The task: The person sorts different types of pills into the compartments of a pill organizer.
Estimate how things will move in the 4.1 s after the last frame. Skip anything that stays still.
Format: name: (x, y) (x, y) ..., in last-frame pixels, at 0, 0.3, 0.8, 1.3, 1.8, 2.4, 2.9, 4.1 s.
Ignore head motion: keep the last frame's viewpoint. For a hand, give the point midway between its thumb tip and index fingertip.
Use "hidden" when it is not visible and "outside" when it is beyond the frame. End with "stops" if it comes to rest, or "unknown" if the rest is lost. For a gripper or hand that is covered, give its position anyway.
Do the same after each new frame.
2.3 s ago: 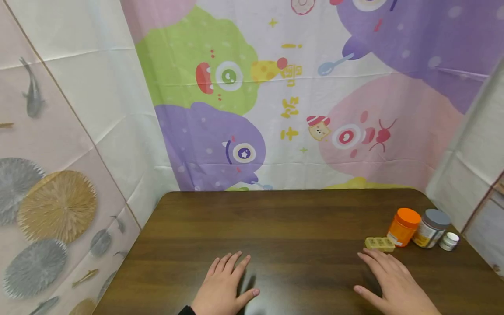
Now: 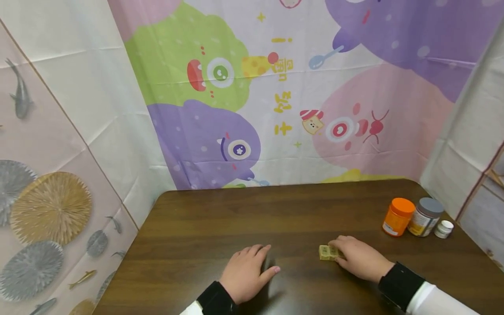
yellow pill organizer: (331, 253) (312, 257) (299, 260) stops
left hand: (272, 252) (285, 253) (290, 259) (289, 261) (291, 248) (290, 245) (292, 254) (286, 257)
right hand: (325, 250) (307, 253) (294, 259) (294, 259) (294, 259) (294, 259) stops

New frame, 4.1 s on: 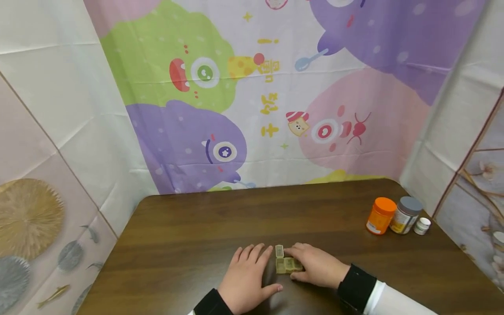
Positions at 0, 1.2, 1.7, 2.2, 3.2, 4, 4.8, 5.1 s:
yellow pill organizer: (289, 265) (272, 256) stops
orange pill bottle: (380, 220) (376, 220) (371, 225) (328, 266) (293, 283) stops
orange bottle cap: (385, 206) (382, 205) (378, 212) (335, 251) (296, 272) stops
right hand: (283, 257) (369, 203) (363, 210) (321, 246) (282, 267) (282, 265) stops

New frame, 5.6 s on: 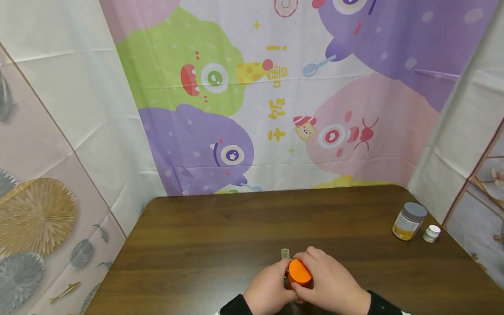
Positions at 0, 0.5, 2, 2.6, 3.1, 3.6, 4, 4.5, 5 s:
orange bottle cap: (300, 272) (300, 271) (297, 273) (295, 270) (294, 272) (295, 271) (295, 271) (295, 271) (307, 258)
right hand: (288, 269) (286, 266) (285, 267) (283, 269) (282, 265) (283, 267) (281, 265) (283, 267) (297, 253)

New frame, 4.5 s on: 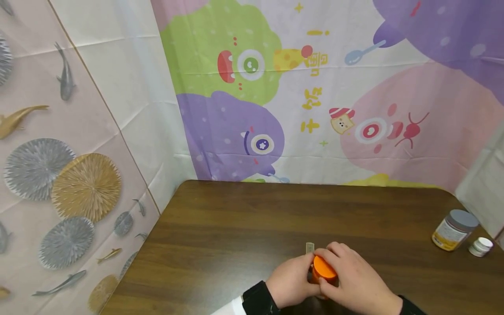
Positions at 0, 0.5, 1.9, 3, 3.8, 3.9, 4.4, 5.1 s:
yellow pill organizer: (310, 249) (310, 249) (310, 249) (310, 249) (321, 264) stops
orange pill bottle: (321, 279) (324, 278) (324, 278) (291, 260) (293, 258) (293, 257) (296, 255) (301, 253)
orange bottle cap: (325, 267) (340, 255) (376, 278) stops
left hand: (320, 270) (321, 272) (320, 272) (295, 256) (295, 254) (295, 253) (297, 251) (300, 248)
right hand: (310, 262) (327, 250) (361, 272) (342, 262) (311, 258) stops

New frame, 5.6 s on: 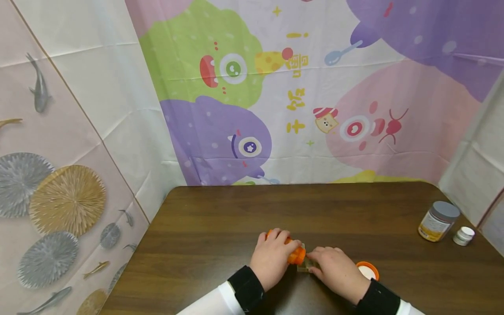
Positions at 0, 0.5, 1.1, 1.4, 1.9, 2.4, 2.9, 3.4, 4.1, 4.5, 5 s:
yellow pill organizer: (306, 266) (306, 267) (305, 267) (305, 267) (303, 267) (302, 269) (308, 270) (293, 255) stops
orange pill bottle: (293, 253) (293, 252) (294, 252) (294, 252) (292, 253) (294, 254) (300, 264) (309, 273) (317, 276) stops
orange bottle cap: (367, 272) (367, 272) (367, 272) (367, 272) (367, 272) (367, 272) (367, 272) (366, 273) (366, 274) (356, 269) (326, 256)
left hand: (290, 247) (291, 245) (292, 245) (291, 245) (289, 245) (291, 248) (297, 257) (305, 266) (314, 271) stops
right hand: (302, 261) (303, 261) (302, 262) (302, 261) (301, 261) (303, 262) (300, 259) (326, 254) (348, 266) (339, 261) (318, 255)

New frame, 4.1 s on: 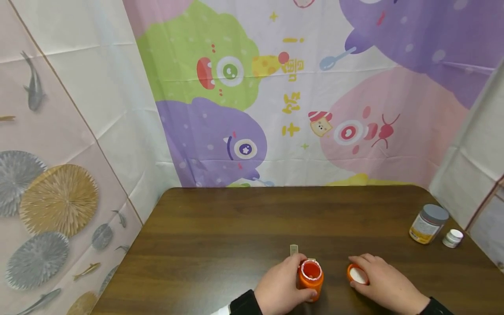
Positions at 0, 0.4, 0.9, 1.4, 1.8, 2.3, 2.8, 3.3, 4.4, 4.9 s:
orange bottle cap: (358, 275) (349, 270) (320, 257) (311, 269) stops
right hand: (341, 267) (332, 262) (312, 256) (303, 270) (304, 270) (296, 263) (299, 266) (296, 260) (299, 266) (299, 265)

